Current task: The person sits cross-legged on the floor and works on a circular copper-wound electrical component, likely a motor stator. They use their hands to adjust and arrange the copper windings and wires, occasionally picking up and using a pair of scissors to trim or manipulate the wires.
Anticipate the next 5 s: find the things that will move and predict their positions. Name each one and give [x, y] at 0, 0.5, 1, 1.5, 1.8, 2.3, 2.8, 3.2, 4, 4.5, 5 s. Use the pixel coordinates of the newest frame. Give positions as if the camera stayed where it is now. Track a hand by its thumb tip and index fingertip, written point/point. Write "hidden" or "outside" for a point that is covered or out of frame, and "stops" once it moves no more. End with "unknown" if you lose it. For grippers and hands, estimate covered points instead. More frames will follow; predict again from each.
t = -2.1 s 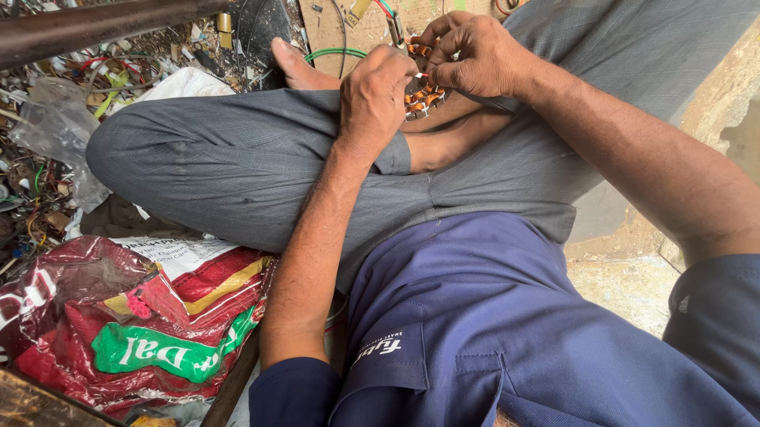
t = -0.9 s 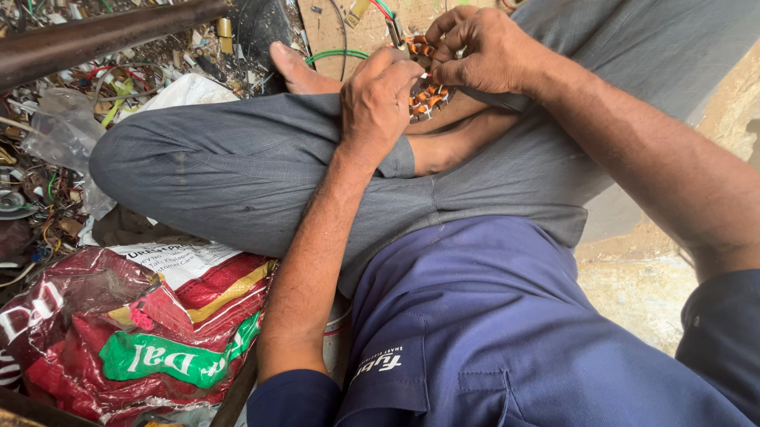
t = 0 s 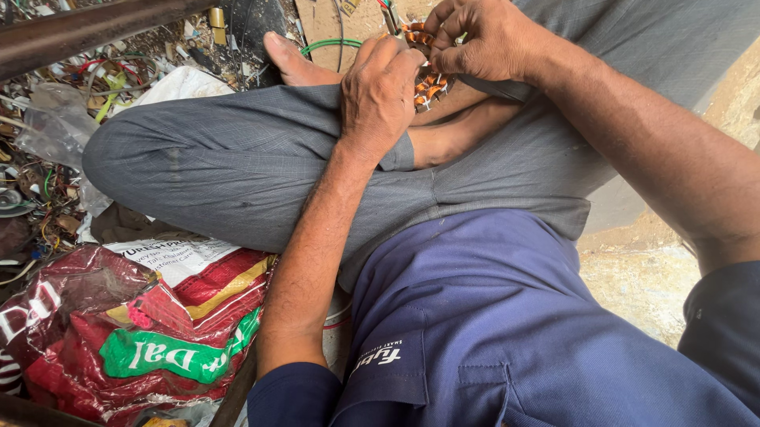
short white insulating sleeve: [425, 64] [426, 62] [426, 60] [429, 61] [433, 60] [427, 61] hidden hidden [399, 64] [411, 71] [431, 74]
left hand: [416, 60]/[419, 56] [430, 67]/[422, 60] [421, 61]/[421, 52] [424, 61]/[426, 55] [419, 64]/[427, 51] [428, 66]/[427, 47] [427, 66]/[430, 60] [424, 64]/[425, 62] [386, 62]/[377, 67] [394, 69]/[390, 69] [394, 29]/[374, 38]
right hand: [435, 70]/[435, 62] [434, 67]/[436, 63] [438, 63]/[445, 56] [439, 64]/[443, 55] [445, 65]/[446, 53] [438, 62]/[448, 48] [437, 65]/[443, 50] [437, 68]/[445, 51] [401, 68]/[401, 73] [411, 81]/[407, 79] unknown

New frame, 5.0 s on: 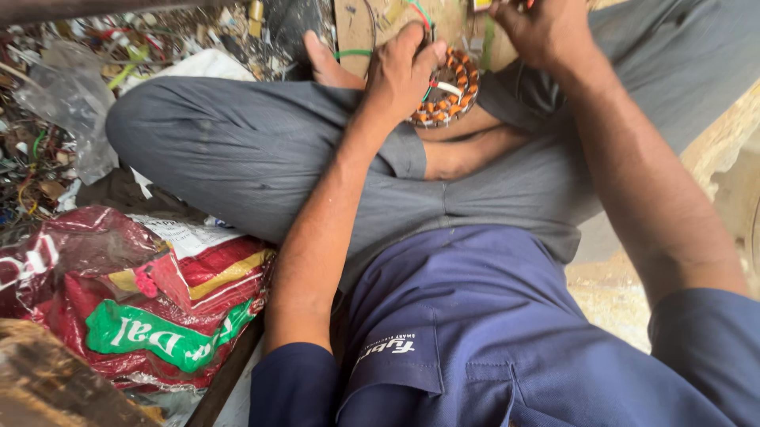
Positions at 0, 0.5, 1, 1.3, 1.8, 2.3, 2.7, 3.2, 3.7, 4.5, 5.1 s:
thin black wire: [369, 18] outside outside outside outside outside outside stops
short white insulating sleeve: hidden hidden outside outside outside outside [490, 63] [478, 136] [474, 118] hidden hidden
left hand: [443, 39]/[422, 45] [433, 36]/[412, 39] outside outside outside outside [471, 64]/[471, 52] [461, 114]/[452, 109] [459, 114]/[458, 115] [443, 119]/[442, 99] [448, 109]/[442, 98]

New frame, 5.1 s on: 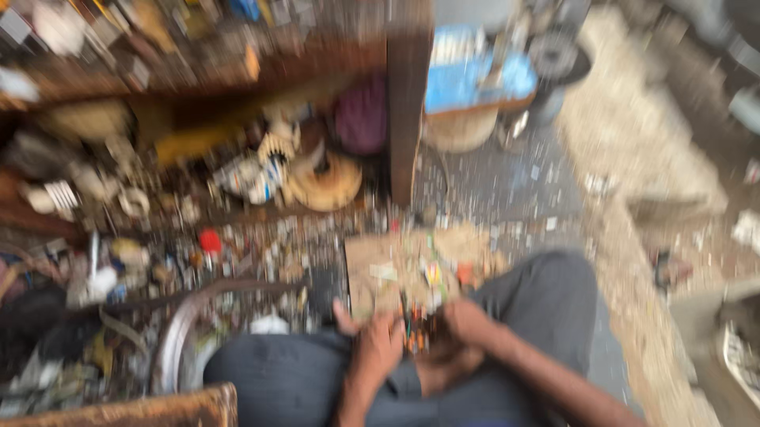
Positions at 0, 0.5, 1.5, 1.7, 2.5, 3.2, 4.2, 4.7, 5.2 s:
copper-wound motor stator: [417, 332] [410, 306] [416, 342] [419, 336] [430, 336] [425, 331] [417, 326] [417, 330] [420, 333]
left hand: [401, 323]/[398, 319] [390, 307]/[388, 303] [396, 326]/[395, 321] [400, 330]/[403, 321] [401, 324]/[400, 315] [404, 317]/[402, 320] [410, 317]/[407, 317] [412, 326]/[405, 316] [412, 330]/[401, 318]
right hand: [444, 330]/[431, 327] [429, 305]/[418, 299] [408, 334]/[407, 325] [409, 331]/[412, 325] [408, 322]/[407, 316] [426, 318]/[415, 306] [418, 312]/[418, 314] [417, 319]/[418, 320] [424, 324]/[423, 321]

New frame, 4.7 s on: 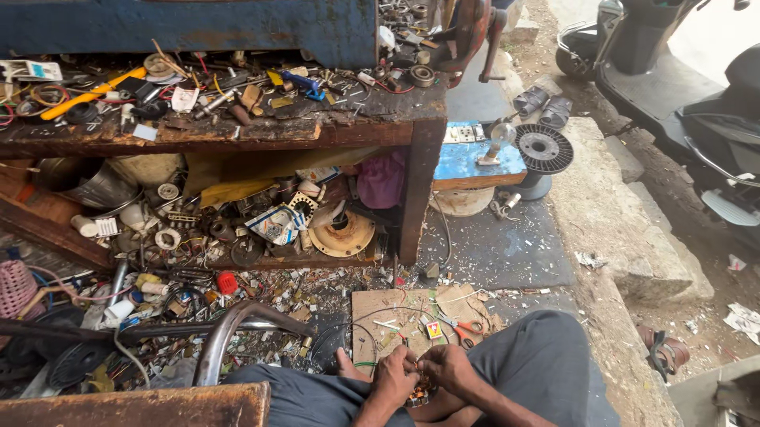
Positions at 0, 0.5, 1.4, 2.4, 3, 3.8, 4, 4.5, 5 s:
copper-wound motor stator: [418, 387] [420, 389] [418, 384] [421, 392] [427, 381] [427, 378] [416, 383] [400, 374] [400, 374]
orange-handled scissors: [460, 329] [460, 329] [460, 329] [460, 329] [460, 329] [460, 329] [460, 329] [460, 329] [449, 317]
left hand: [416, 373]/[409, 362] [415, 378]/[405, 364] [414, 374]/[405, 362] [419, 380]/[414, 377] [419, 373]/[415, 371] [426, 376]/[426, 371] [412, 392]/[412, 381] [362, 349]/[359, 343] [364, 344]/[361, 338]
right hand: [421, 366]/[421, 368] [427, 371]/[426, 368] [433, 372]/[431, 366] [428, 376]/[428, 376] [436, 370]/[431, 364] [444, 357]/[440, 348] [460, 318]/[461, 309] [463, 316]/[462, 311] [444, 318]/[445, 308]

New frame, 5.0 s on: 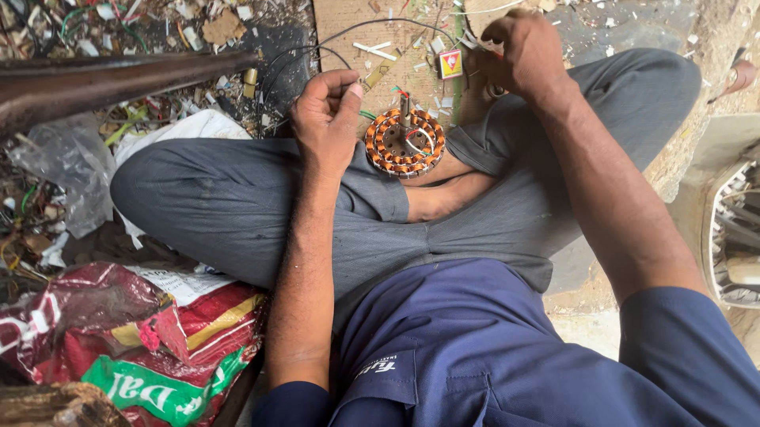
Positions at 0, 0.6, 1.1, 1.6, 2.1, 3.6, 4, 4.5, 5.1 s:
copper-wound motor stator: [405, 142] [405, 142] [405, 142] [405, 142] [405, 142] [405, 142] [408, 132] [420, 133] [422, 133]
orange-handled scissors: [487, 53] [482, 60] [539, 31] [519, 45] [488, 37] hidden [508, 71] stops
left hand: [358, 88]/[355, 77] [358, 88]/[355, 80] [347, 82]/[342, 72] [353, 86]/[348, 76] [359, 87]/[355, 79] [374, 98]/[371, 90] [438, 168]/[434, 142] [403, 142]/[406, 141] [429, 142]/[421, 142]
right hand: [484, 57]/[491, 40] [487, 70]/[489, 57] [557, 1]/[548, 0] [521, 33]/[520, 24] [482, 59]/[485, 63] [484, 73]/[486, 62] [468, 119]/[474, 116] [438, 163]/[433, 150] [457, 142]/[454, 130]

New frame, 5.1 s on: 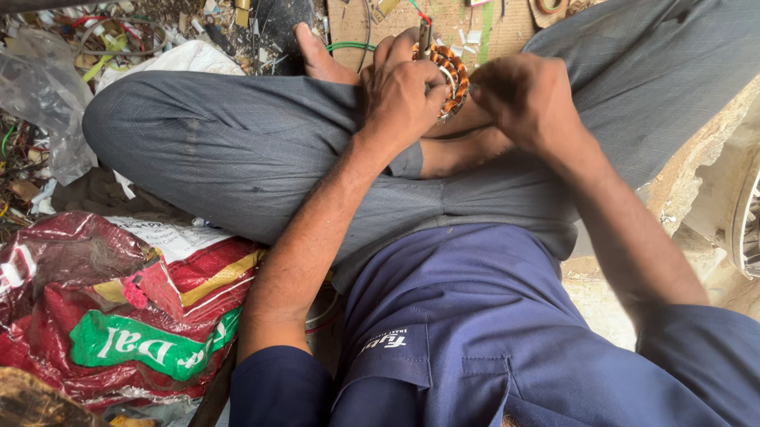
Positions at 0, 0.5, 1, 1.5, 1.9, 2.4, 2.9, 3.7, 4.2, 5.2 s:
right hand: [478, 94]/[476, 79] [448, 98]/[449, 87] [455, 88]/[456, 82] [456, 90]/[456, 85] [461, 71]/[464, 67] [456, 73]/[459, 64] [457, 75]/[458, 66] [450, 87]/[454, 77] [458, 81]/[456, 72] [466, 95]/[461, 81]

